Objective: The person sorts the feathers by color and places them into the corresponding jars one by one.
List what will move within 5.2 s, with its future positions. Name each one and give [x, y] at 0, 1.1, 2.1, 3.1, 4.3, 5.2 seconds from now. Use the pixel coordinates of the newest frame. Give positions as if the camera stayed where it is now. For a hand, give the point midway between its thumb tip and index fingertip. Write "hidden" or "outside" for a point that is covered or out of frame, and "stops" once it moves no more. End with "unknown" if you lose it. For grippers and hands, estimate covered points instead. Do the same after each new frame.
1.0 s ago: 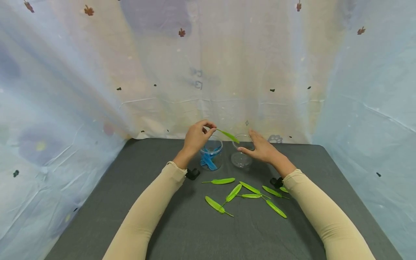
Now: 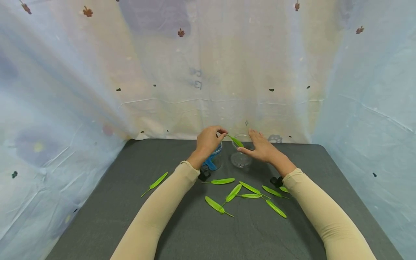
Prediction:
green feather: [237, 142] [240, 153] stops
left hand: [225, 134] [220, 135] [189, 145] [162, 161] [144, 186] [143, 194]

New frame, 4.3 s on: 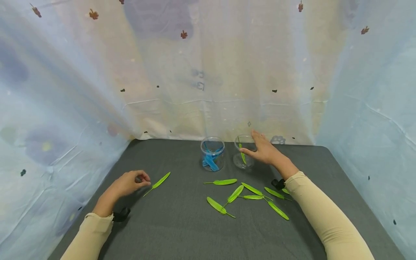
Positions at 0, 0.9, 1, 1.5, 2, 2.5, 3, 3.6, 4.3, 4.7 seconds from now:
green feather: [160, 181] [160, 181] [160, 181] [161, 181] [160, 182] [160, 174] [168, 171] [169, 175] [180, 160] [186, 153]
left hand: [146, 185] [146, 194] [146, 193] [144, 193] [143, 193] [144, 188] [149, 179] [153, 168] [158, 157] [163, 149]

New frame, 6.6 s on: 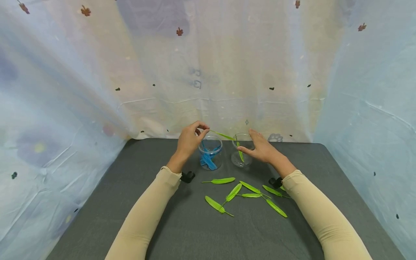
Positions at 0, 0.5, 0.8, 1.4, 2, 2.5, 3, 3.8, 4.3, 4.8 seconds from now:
green feather: [225, 136] [233, 139] [238, 142] [242, 145] [244, 156] stops
left hand: [206, 130] [217, 131] [222, 133] [230, 136] [232, 139] [225, 139] [217, 148] [206, 169] [203, 181] [202, 185]

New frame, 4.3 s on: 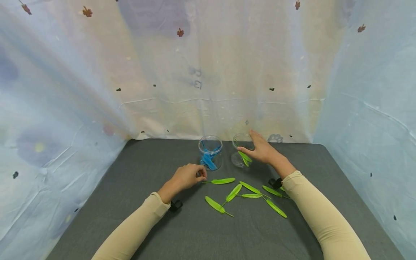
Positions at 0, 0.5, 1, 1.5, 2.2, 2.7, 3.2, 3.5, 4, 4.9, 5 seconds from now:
green feather: [222, 181] [222, 181] [222, 180] [223, 183] [219, 179] [216, 177] [214, 171] [214, 166] [215, 153] [221, 141] [223, 141]
left hand: [203, 181] [203, 185] [203, 186] [202, 186] [200, 183] [200, 173] [199, 163] [199, 158] [197, 149] [205, 137] [206, 136]

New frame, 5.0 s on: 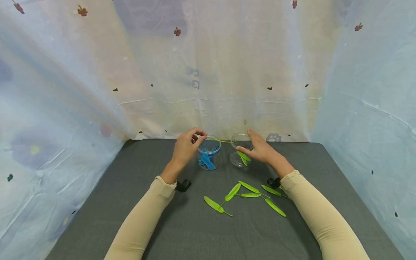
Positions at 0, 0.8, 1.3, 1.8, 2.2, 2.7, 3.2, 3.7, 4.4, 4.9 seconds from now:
green feather: [221, 141] [230, 139] [237, 142] [238, 145] [239, 147] [240, 156] stops
left hand: [204, 136] [214, 133] [222, 136] [225, 137] [228, 138] [229, 140] [227, 140] [223, 143] [217, 159] [215, 176]

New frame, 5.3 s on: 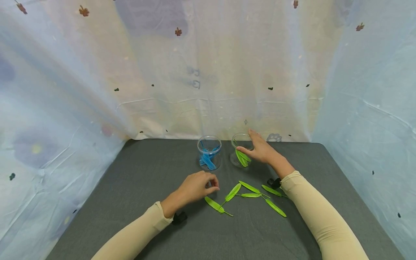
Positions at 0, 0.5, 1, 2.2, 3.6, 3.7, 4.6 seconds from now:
green feather: [233, 192] [233, 192] [232, 192] [231, 193] [219, 171] [219, 168] [218, 145]
left hand: [216, 191] [216, 205] [216, 210] [209, 199] [204, 162] [203, 160] [199, 142]

